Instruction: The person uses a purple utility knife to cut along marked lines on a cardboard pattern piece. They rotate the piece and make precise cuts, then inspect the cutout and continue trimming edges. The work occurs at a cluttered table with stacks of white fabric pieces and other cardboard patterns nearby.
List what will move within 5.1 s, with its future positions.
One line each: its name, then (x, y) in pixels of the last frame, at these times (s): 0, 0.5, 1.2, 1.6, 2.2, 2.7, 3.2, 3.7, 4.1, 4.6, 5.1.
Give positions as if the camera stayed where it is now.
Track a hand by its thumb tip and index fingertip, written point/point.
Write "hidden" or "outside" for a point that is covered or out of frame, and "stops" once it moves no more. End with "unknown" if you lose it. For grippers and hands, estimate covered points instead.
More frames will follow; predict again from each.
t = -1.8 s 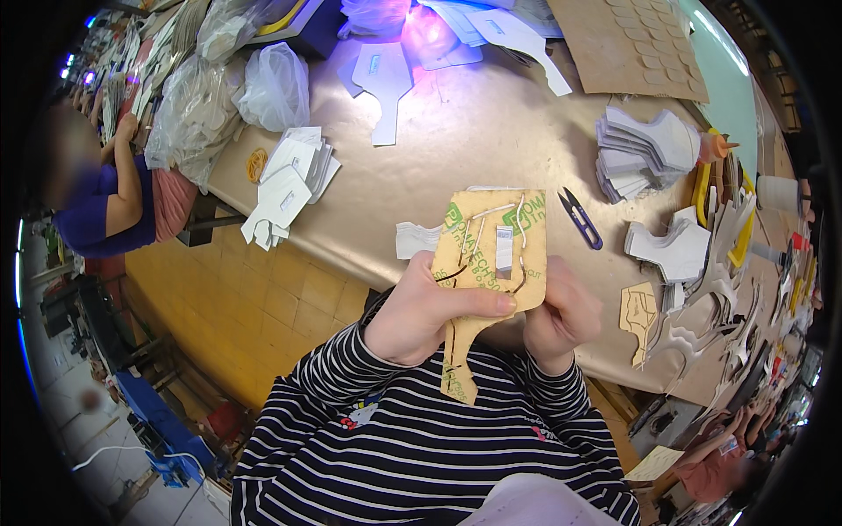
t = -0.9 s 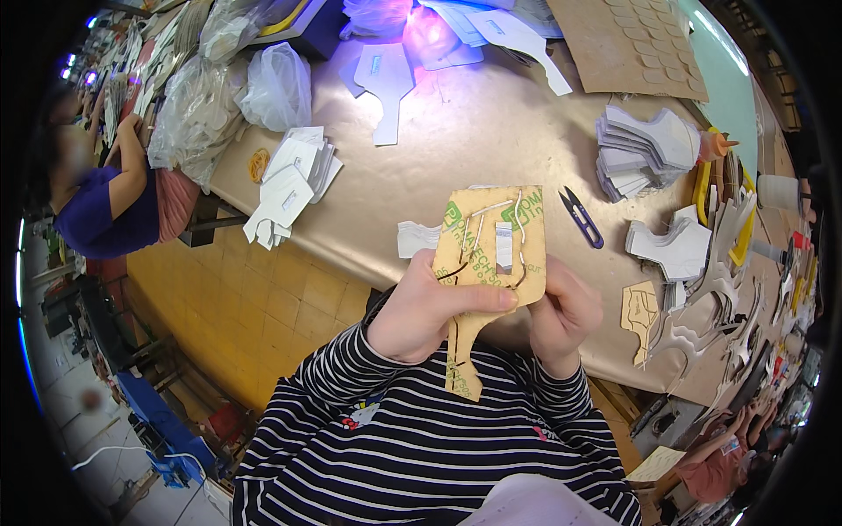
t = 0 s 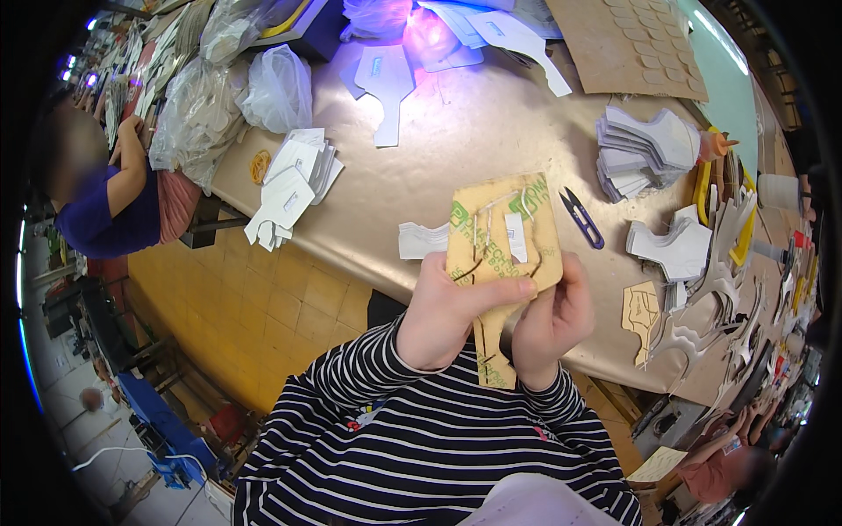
tan slotted cardboard pattern piece: (501, 250) (490, 256) (481, 265) (435, 224) (466, 231) (485, 208) (476, 186) (475, 149) (481, 148) stops
purple thread snips: (581, 220) (581, 220) (581, 220) (581, 220) (581, 220) (587, 228) (581, 234) (564, 181) (577, 139) (529, 130) (514, 126)
left hand: (527, 288)/(525, 245) (512, 290)/(513, 255) (507, 299)/(505, 264) (443, 227)/(451, 212) (465, 228)/(481, 218) (471, 246)/(485, 190) (477, 211)/(477, 171) (456, 172)/(456, 150) (472, 170)/(482, 144) (471, 164)/(474, 138) (470, 157)/(472, 136)
right hand: (534, 265)/(538, 254) (537, 269)/(538, 259) (524, 275)/(520, 264) (523, 268)/(516, 254) (581, 221)/(587, 207) (570, 227)/(570, 203) (579, 219)/(561, 208) (559, 186)/(556, 167) (578, 147)/(550, 137) (501, 149)/(508, 126) (498, 147)/(501, 120)

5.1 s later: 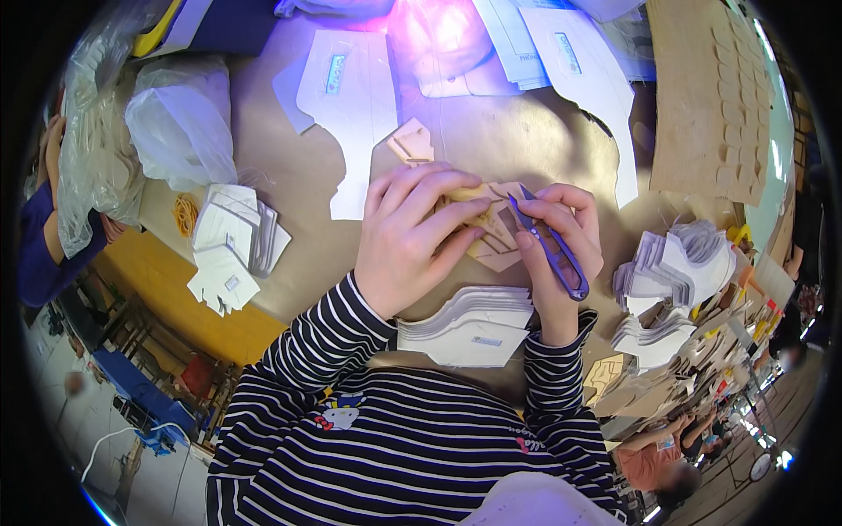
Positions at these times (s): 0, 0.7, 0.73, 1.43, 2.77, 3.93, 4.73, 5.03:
tan slotted cardboard pattern piece: (489, 218) (478, 201) stops
left hand: (469, 228)/(478, 204) (473, 241)/(484, 223) (473, 242)/(484, 225) (473, 232)/(482, 215) stops
right hand: (510, 229)/(528, 202) (502, 224)/(510, 211) (501, 225)/(509, 213) (512, 227)/(513, 217) (507, 227)/(508, 212) (511, 228)/(512, 217) (510, 219)/(514, 210) (504, 215)/(526, 215)

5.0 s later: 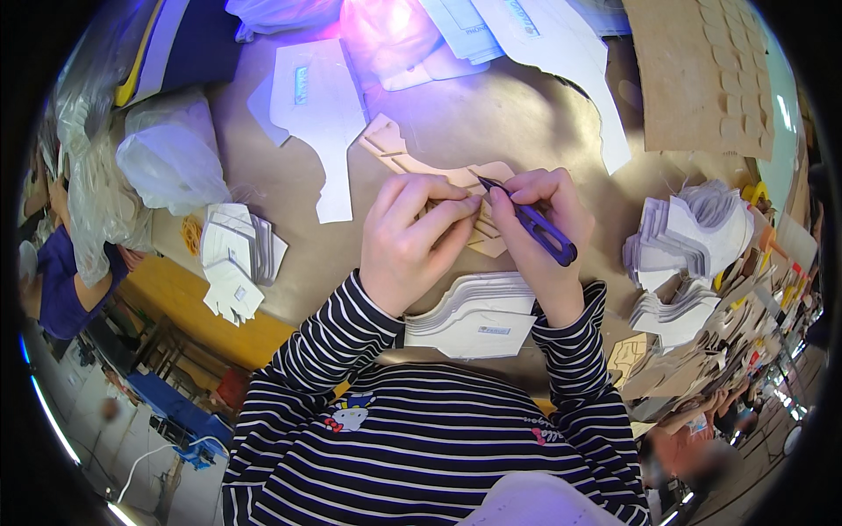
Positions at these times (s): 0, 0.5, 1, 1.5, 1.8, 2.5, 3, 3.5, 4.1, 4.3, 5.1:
tan slotted cardboard pattern piece: (468, 183) (479, 199) (480, 202) (476, 191) (455, 184) (495, 325) (505, 346) (505, 354) (507, 364) (503, 359) (503, 359)
purple thread snips: (531, 222) (540, 230) (548, 230) (626, 320) (635, 331) (617, 313) (505, 400) (495, 401) (498, 412) (495, 410) (499, 416)
left hand: (461, 214)/(467, 203) (472, 222)/(468, 203) (479, 227)/(470, 196) (478, 214)/(470, 162) (447, 188)/(443, 143) (471, 333)/(477, 305) (470, 368)/(470, 352) (466, 376)/(468, 364) (470, 389)/(470, 375) (468, 384)/(467, 373) (465, 387)/(461, 379)
right hand: (494, 197)/(516, 195) (512, 193)/(534, 212) (525, 193)/(543, 214) (630, 332)/(639, 292) (635, 345)/(647, 313) (614, 310)/(624, 294) (500, 386)/(485, 375) (487, 394)/(474, 384) (487, 404)/(473, 385) (488, 401)/(473, 385) (485, 408)/(471, 390)

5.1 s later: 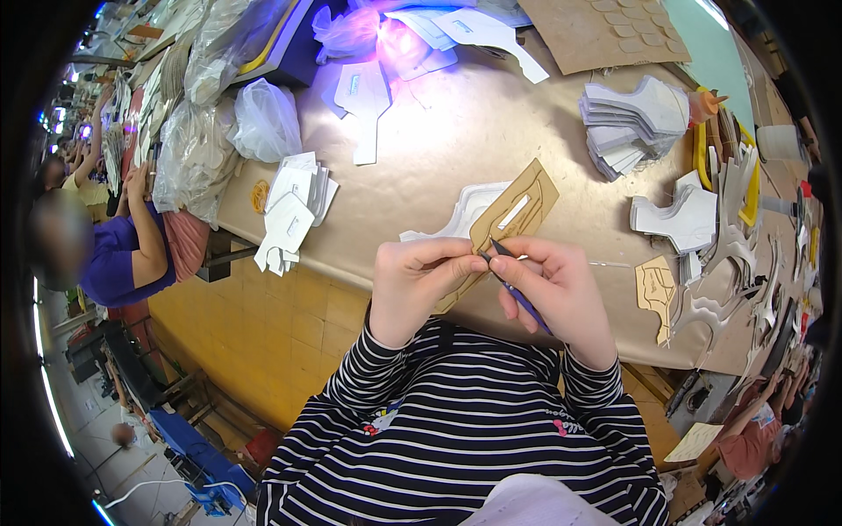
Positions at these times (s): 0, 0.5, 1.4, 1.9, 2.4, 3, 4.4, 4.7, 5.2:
tan slotted cardboard pattern piece: (503, 224) (499, 224) (472, 205) (503, 214) (509, 229) (504, 228) (504, 223) stops
purple thread snips: (514, 287) (507, 279) (483, 230) (514, 256) (520, 293) (499, 268) (508, 253) (500, 252) (502, 250)
left hand: (477, 261)/(473, 257) (477, 259)/(477, 246) (452, 236)/(460, 220) (477, 245)/(484, 237) (482, 264)/(485, 262) (479, 262)/(483, 256) (481, 260)/(462, 193) (477, 254)/(432, 184) (475, 256)/(472, 241)
right hand: (494, 262)/(482, 262) (492, 255)/(481, 258) (475, 231)/(476, 252) (505, 245)/(495, 244) (495, 262)/(497, 268) (491, 256)/(493, 264) (493, 252)/(495, 257) stops

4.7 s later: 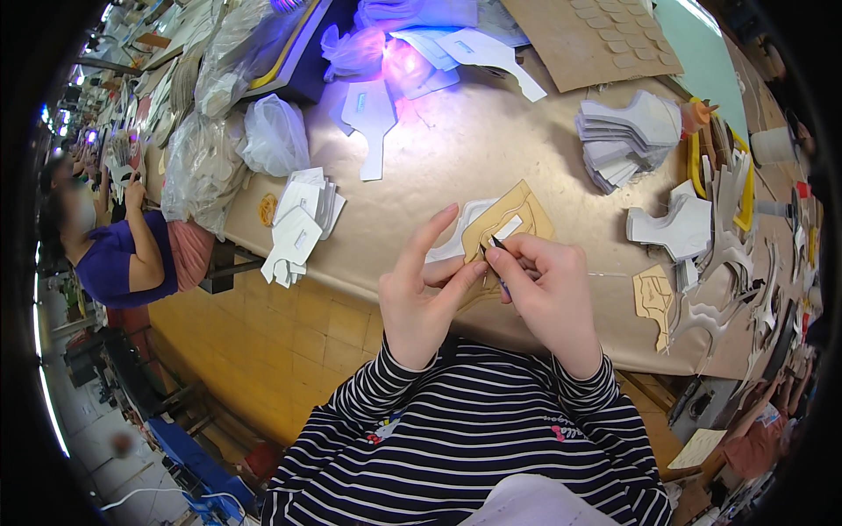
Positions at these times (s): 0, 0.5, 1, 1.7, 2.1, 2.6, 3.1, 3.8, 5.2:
purple thread snips: (501, 263) (503, 262) (502, 258) (508, 258) (505, 256) (504, 254) (504, 258) (498, 261) (505, 289)
left hand: (480, 265)/(436, 199) (478, 267)/(475, 254) (472, 261)/(469, 248) (479, 257)/(476, 239) (475, 260)/(478, 256) (478, 256)/(480, 248) (476, 264)/(474, 257) (477, 260)/(478, 249) (476, 262)/(476, 244)

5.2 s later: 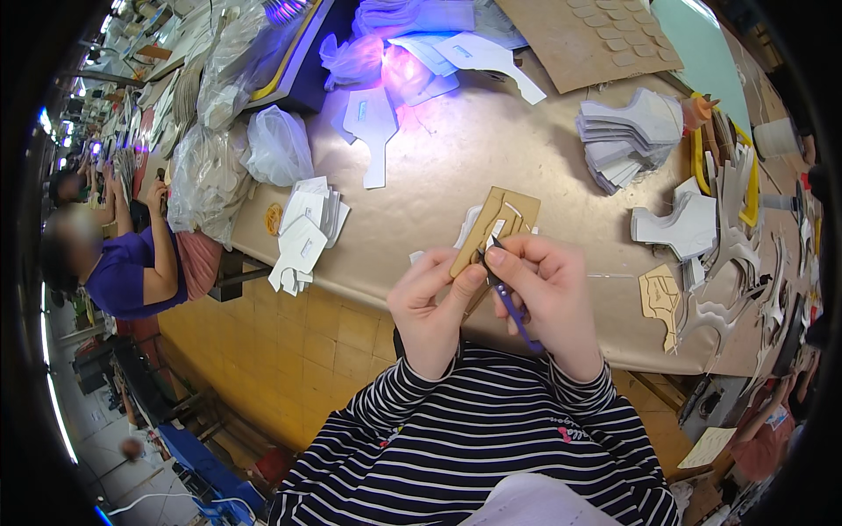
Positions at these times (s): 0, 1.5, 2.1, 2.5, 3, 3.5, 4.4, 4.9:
tan slotted cardboard pattern piece: (493, 234) (492, 247) (465, 254) (478, 254) stops
purple thread snips: (508, 295) (524, 305) (518, 302) (501, 273) (498, 284) (494, 271) (493, 275) (497, 293)
left hand: (479, 268)/(478, 250) (471, 272)/(472, 247) (441, 260)/(442, 241) (472, 271)/(469, 258) stops
right hand: (491, 253)/(480, 268) (503, 250)/(481, 274) (493, 270)/(479, 276) (489, 272)/(485, 271) (486, 273)/(483, 272) (485, 266)/(482, 261) (484, 269)/(479, 266) (483, 274)/(480, 273)

